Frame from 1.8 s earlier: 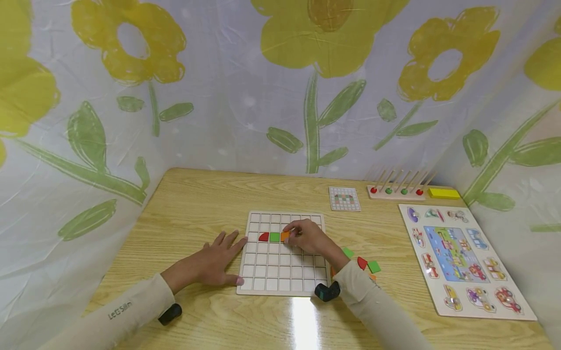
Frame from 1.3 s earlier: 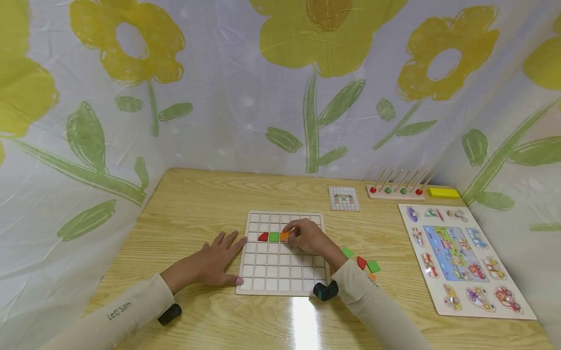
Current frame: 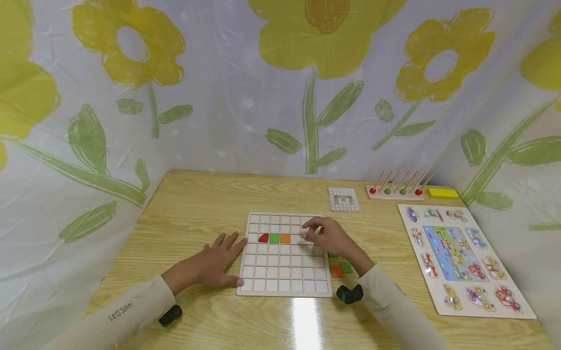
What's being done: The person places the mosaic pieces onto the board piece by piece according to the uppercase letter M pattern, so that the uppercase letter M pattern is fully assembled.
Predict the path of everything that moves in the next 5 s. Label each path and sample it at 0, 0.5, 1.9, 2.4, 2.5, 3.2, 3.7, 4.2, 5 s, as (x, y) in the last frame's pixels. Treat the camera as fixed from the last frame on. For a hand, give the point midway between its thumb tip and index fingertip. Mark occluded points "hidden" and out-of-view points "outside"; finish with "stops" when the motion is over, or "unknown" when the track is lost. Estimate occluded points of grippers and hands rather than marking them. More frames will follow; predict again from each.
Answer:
green square tile: (333, 255) (333, 255) (332, 253) (333, 252) (333, 251) (335, 244) (336, 243) (332, 243) (329, 240)
right hand: (296, 231) (324, 236) (322, 251) (322, 252) (322, 252) (321, 246) (321, 245) (321, 243) (319, 239)

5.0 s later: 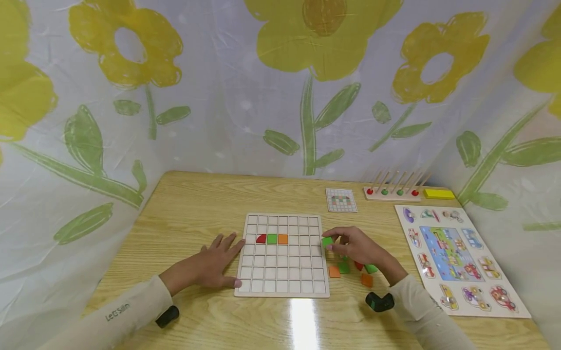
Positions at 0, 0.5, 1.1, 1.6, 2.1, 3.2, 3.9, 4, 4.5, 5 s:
green square tile: (327, 241) (326, 239) (321, 236) (314, 234) (308, 233) (301, 235) (295, 236) stops
right hand: (317, 240) (315, 238) (312, 236) (306, 233) (301, 231) (295, 234) (289, 235) stops

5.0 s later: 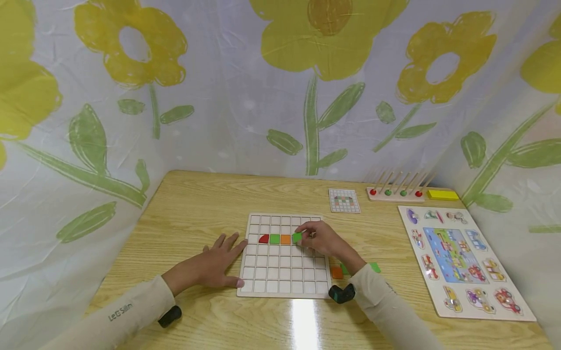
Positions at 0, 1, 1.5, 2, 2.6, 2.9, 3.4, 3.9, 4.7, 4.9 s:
right hand: (290, 237) (289, 240) (291, 233) (318, 226) (347, 252) (351, 260) stops

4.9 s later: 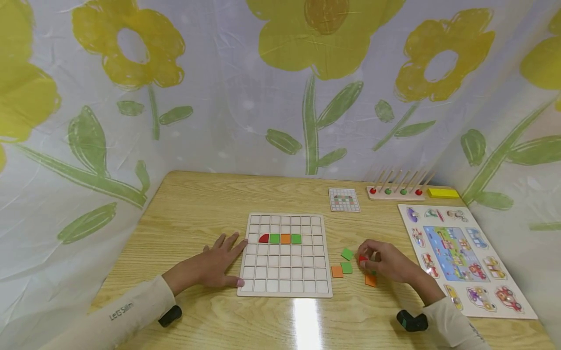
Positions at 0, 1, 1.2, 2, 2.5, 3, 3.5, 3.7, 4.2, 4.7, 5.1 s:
red quarter-circle tile: (363, 258) (358, 255) (356, 255) (346, 254) (340, 253) (336, 252) (327, 249) (323, 248) (318, 241) (316, 238) (313, 237)
right hand: (350, 257) (343, 257) (342, 257) (334, 255) (327, 253) (324, 253) (318, 248) (317, 248) (309, 241) (308, 236) (304, 235)

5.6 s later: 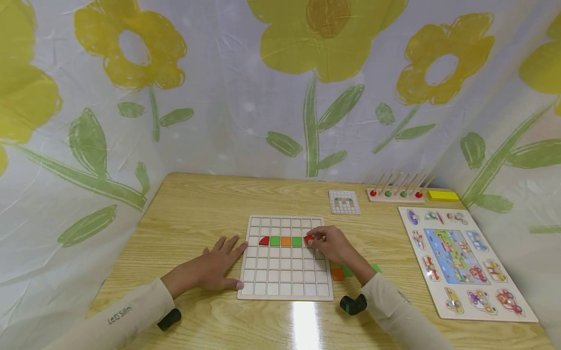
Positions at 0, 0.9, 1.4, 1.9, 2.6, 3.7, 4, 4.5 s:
right hand: (301, 238) (299, 242) (299, 242) (303, 237) (328, 241) (338, 254) (339, 255) (340, 249)

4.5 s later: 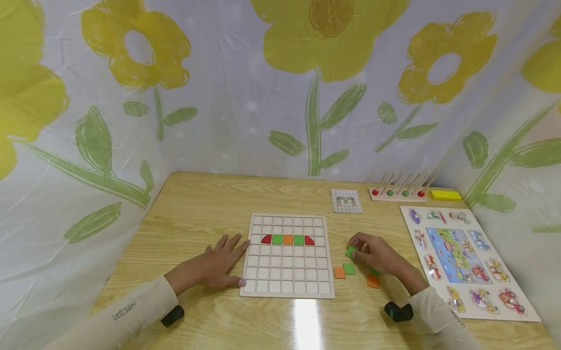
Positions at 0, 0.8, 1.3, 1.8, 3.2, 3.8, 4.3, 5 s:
green square tile: (351, 252) (345, 244) (339, 242) (334, 241) (306, 248) (296, 249) (289, 248) (281, 246)
right hand: (341, 248) (336, 243) (332, 241) (328, 240) (301, 246) (291, 246) (283, 246) (276, 245)

